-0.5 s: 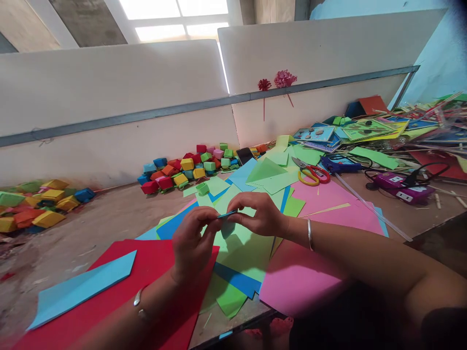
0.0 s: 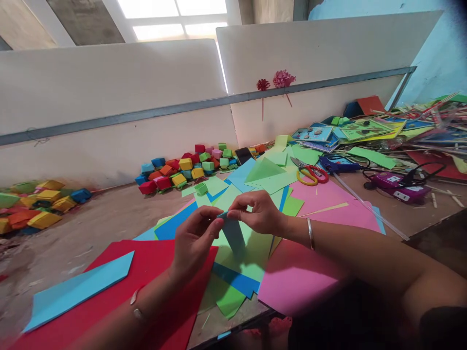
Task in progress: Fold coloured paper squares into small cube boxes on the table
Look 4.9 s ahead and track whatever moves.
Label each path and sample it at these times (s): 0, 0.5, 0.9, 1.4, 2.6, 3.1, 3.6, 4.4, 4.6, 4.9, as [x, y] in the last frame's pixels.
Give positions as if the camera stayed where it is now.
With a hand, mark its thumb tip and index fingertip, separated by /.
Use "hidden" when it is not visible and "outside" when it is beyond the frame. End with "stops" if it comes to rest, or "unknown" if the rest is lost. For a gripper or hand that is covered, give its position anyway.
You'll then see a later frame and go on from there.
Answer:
small folded light blue paper: [233, 232] [238, 234] [225, 212] [220, 208] [228, 205] [224, 216] [222, 197] [220, 211] [226, 213] [228, 218]
left hand: [223, 217]/[220, 217] [224, 212]/[220, 215] [212, 206]/[209, 211] [209, 206]/[205, 211] [221, 210]/[221, 214] [224, 215]/[229, 218] [207, 207]/[210, 206] [220, 209]/[220, 218] [224, 211]/[225, 219] [226, 215]/[225, 224]
right hand: [219, 214]/[231, 219] [222, 213]/[241, 220] [219, 234]/[222, 208] [225, 215]/[227, 215] [237, 191]/[241, 187] [226, 211]/[228, 213] [248, 177]/[244, 177] [221, 214]/[230, 211] [223, 215]/[234, 217] [229, 199]/[236, 204]

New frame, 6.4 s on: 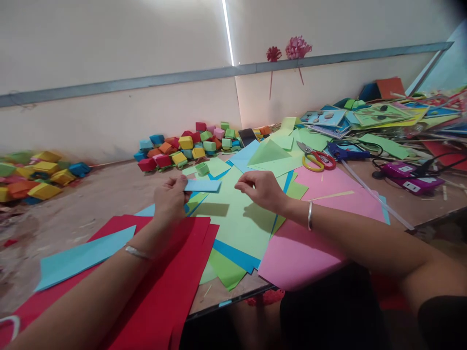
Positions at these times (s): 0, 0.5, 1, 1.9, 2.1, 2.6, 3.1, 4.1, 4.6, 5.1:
small folded light blue paper: [203, 186] [228, 190] [234, 198] [235, 200] [234, 199] [233, 205] [229, 200] [232, 206] [231, 202] [229, 195]
left hand: [190, 170]/[183, 181] [222, 188]/[218, 188] [223, 195]/[224, 197] [218, 216]/[224, 220] [219, 209]/[227, 213] [224, 198]/[227, 199] [225, 198]/[226, 196] [211, 215]/[223, 210] [225, 218]/[228, 211] [222, 203]/[227, 212]
right hand: [231, 189]/[236, 192] [238, 188]/[235, 188] [243, 188]/[240, 191] [255, 197]/[252, 202] [248, 193]/[246, 191] [250, 191]/[246, 198] [240, 191]/[239, 196] [250, 199]/[244, 204] [249, 207]/[241, 206] [243, 207]/[243, 209]

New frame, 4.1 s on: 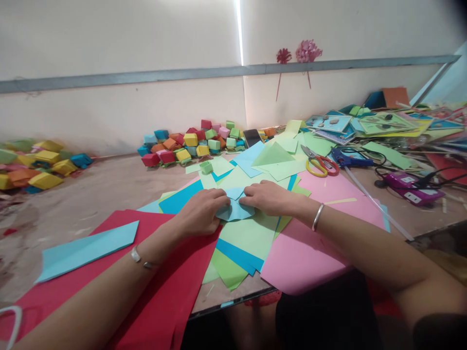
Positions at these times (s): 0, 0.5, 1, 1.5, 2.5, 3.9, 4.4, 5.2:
small folded light blue paper: [235, 206] [235, 203] [233, 196] [236, 197] [238, 199] [236, 189] [234, 186] [235, 191]
left hand: [214, 214]/[226, 210] [228, 218]/[231, 212] [226, 203]/[230, 212] [226, 200]/[227, 203] [229, 200]/[231, 189] [232, 191]/[227, 195] [233, 193]/[226, 195] [217, 192]/[222, 189]
right hand: [253, 201]/[247, 205] [253, 208]/[244, 207] [246, 208]/[247, 210] [245, 197]/[249, 198] [247, 197]/[252, 192] [244, 190]/[248, 185] [240, 192]/[243, 188] [247, 190]/[242, 186]

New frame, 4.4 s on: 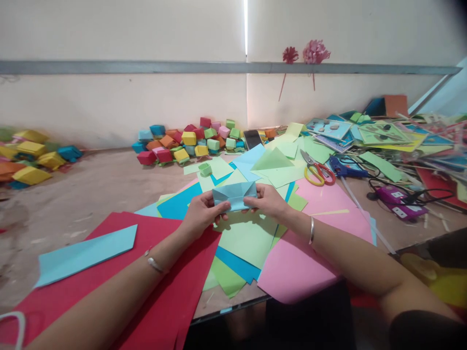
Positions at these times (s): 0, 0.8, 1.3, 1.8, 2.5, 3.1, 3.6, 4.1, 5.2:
small folded light blue paper: [235, 195] [235, 200] [223, 199] [226, 205] [237, 199] [238, 196] [237, 202] [239, 210] [241, 213]
left hand: [234, 203]/[226, 204] [218, 202]/[222, 198] [226, 195]/[236, 190] [232, 205]/[235, 198] [238, 208]/[242, 205] [227, 198]/[229, 200] [227, 198]/[226, 207] [232, 205]/[232, 212] [227, 225]/[227, 231]
right hand: [240, 201]/[244, 197] [248, 200]/[242, 195] [242, 207]/[232, 208] [246, 200]/[234, 202] [248, 191]/[250, 197] [249, 189]/[252, 192] [248, 189]/[249, 195] [244, 202]/[247, 207] [246, 208]/[253, 209]

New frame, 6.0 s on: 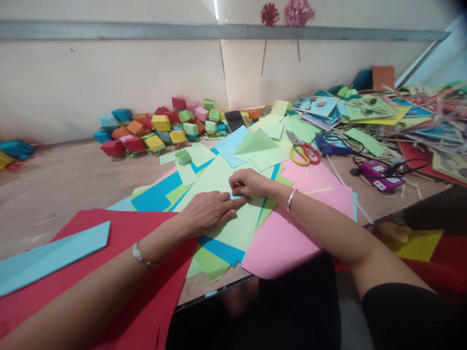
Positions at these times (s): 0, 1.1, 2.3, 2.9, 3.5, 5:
small folded light blue paper: [233, 196] [233, 198] [229, 198] [223, 185] [220, 181] [222, 186]
left hand: [235, 208]/[242, 200] [230, 221]/[231, 205] [228, 229]/[223, 215] [217, 176]/[218, 176] [210, 174]/[227, 172] [217, 177]/[221, 179]
right hand: [237, 191]/[240, 192] [237, 192]/[241, 190] [237, 188]/[237, 188] [238, 174]/[238, 180] [236, 166]/[233, 172] [231, 181]/[225, 173]

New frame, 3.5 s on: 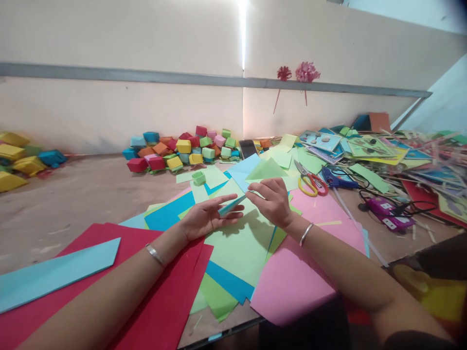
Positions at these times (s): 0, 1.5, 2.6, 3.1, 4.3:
small folded light blue paper: [232, 205] [234, 210] [235, 219] [234, 220] [234, 227]
left hand: [225, 198]/[238, 196] [230, 202]/[233, 204] [232, 217]/[241, 211] [239, 215]/[241, 200] [242, 214]/[236, 205]
right hand: [250, 193]/[246, 197] [242, 206]/[237, 198] [250, 199]/[249, 195] [247, 200]/[246, 195] [256, 190]/[259, 180]

